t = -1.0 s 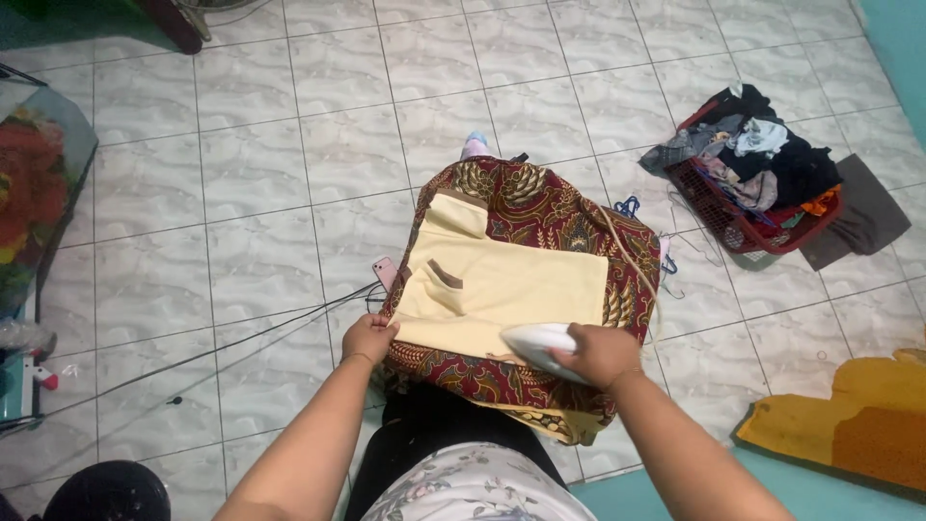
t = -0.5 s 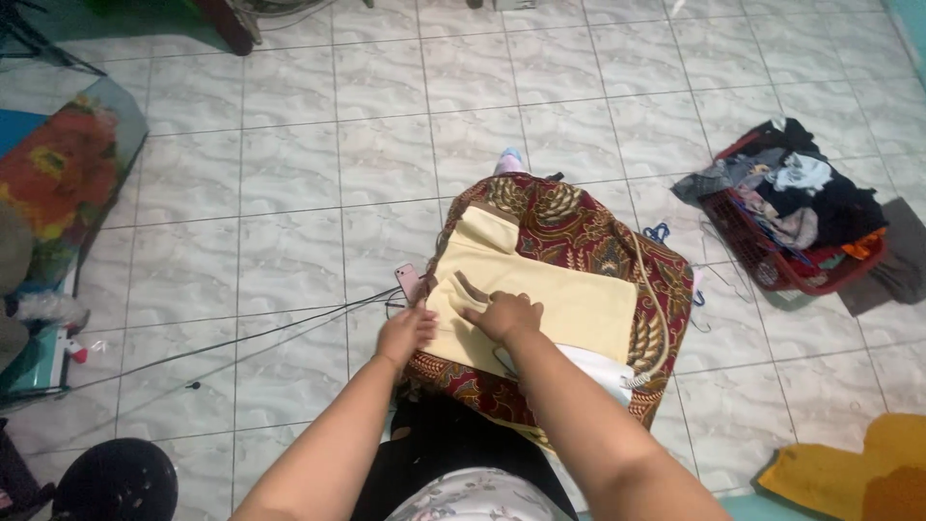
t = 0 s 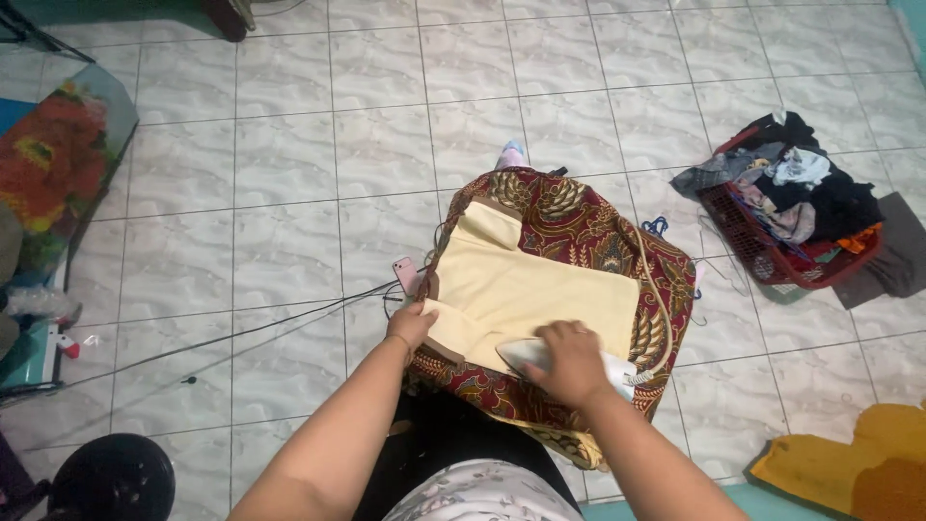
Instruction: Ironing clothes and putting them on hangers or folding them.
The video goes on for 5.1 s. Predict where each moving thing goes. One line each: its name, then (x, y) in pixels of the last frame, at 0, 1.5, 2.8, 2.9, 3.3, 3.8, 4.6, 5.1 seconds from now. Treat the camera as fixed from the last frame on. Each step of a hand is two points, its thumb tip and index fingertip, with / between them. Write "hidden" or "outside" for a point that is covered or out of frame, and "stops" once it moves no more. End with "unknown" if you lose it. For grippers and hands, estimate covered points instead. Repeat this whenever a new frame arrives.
white electric iron: (564, 366) (627, 343) (603, 256) (603, 256) (603, 256) (603, 256) (533, 267) (514, 311)
pale yellow shirt with brown trim: (524, 300) (521, 306) (531, 327) (533, 327) (531, 337) (524, 331) (506, 335) (506, 335)
left hand: (438, 312)/(434, 307) (424, 330)/(409, 299) (435, 278)/(447, 261) (439, 272)/(447, 244) (423, 315)/(419, 305) (432, 271)/(426, 275) (431, 336)/(393, 308) (438, 339)/(433, 283)
right hand: (526, 366)/(534, 331) (608, 339)/(635, 337) (626, 327)/(624, 325) (637, 324)/(635, 317) (614, 366)/(615, 353) (616, 324)/(626, 320) (536, 250)/(552, 251) (505, 300)/(524, 285)

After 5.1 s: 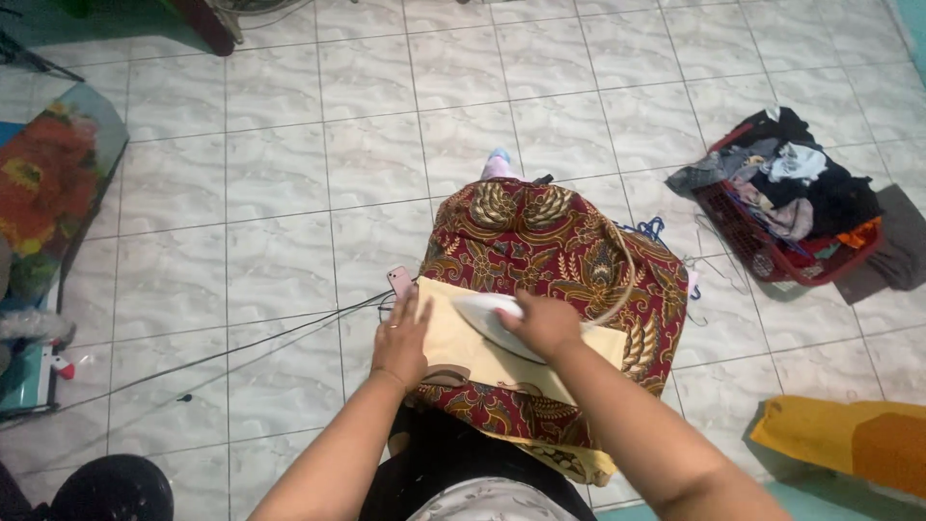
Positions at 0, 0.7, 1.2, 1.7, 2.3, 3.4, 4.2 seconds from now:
white electric iron: (505, 324) (611, 344) (611, 344) (520, 319) (445, 315) (492, 272) hidden
small grey-brown crumpled bundle: hidden hidden hidden hidden hidden (362, 371) (311, 342)
left hand: (430, 354)/(423, 297) (395, 279)/(410, 271) (430, 313)/(421, 295) (403, 325)/(385, 296) (366, 359)/(353, 339) (288, 351)/(296, 348) (278, 368)/(286, 369)
right hand: (497, 312)/(516, 296) (480, 370)/(469, 358) (536, 293)/(554, 277) (514, 303)/(541, 289) (429, 318)/(456, 305) (359, 354)/(357, 342) (333, 335)/(326, 334)

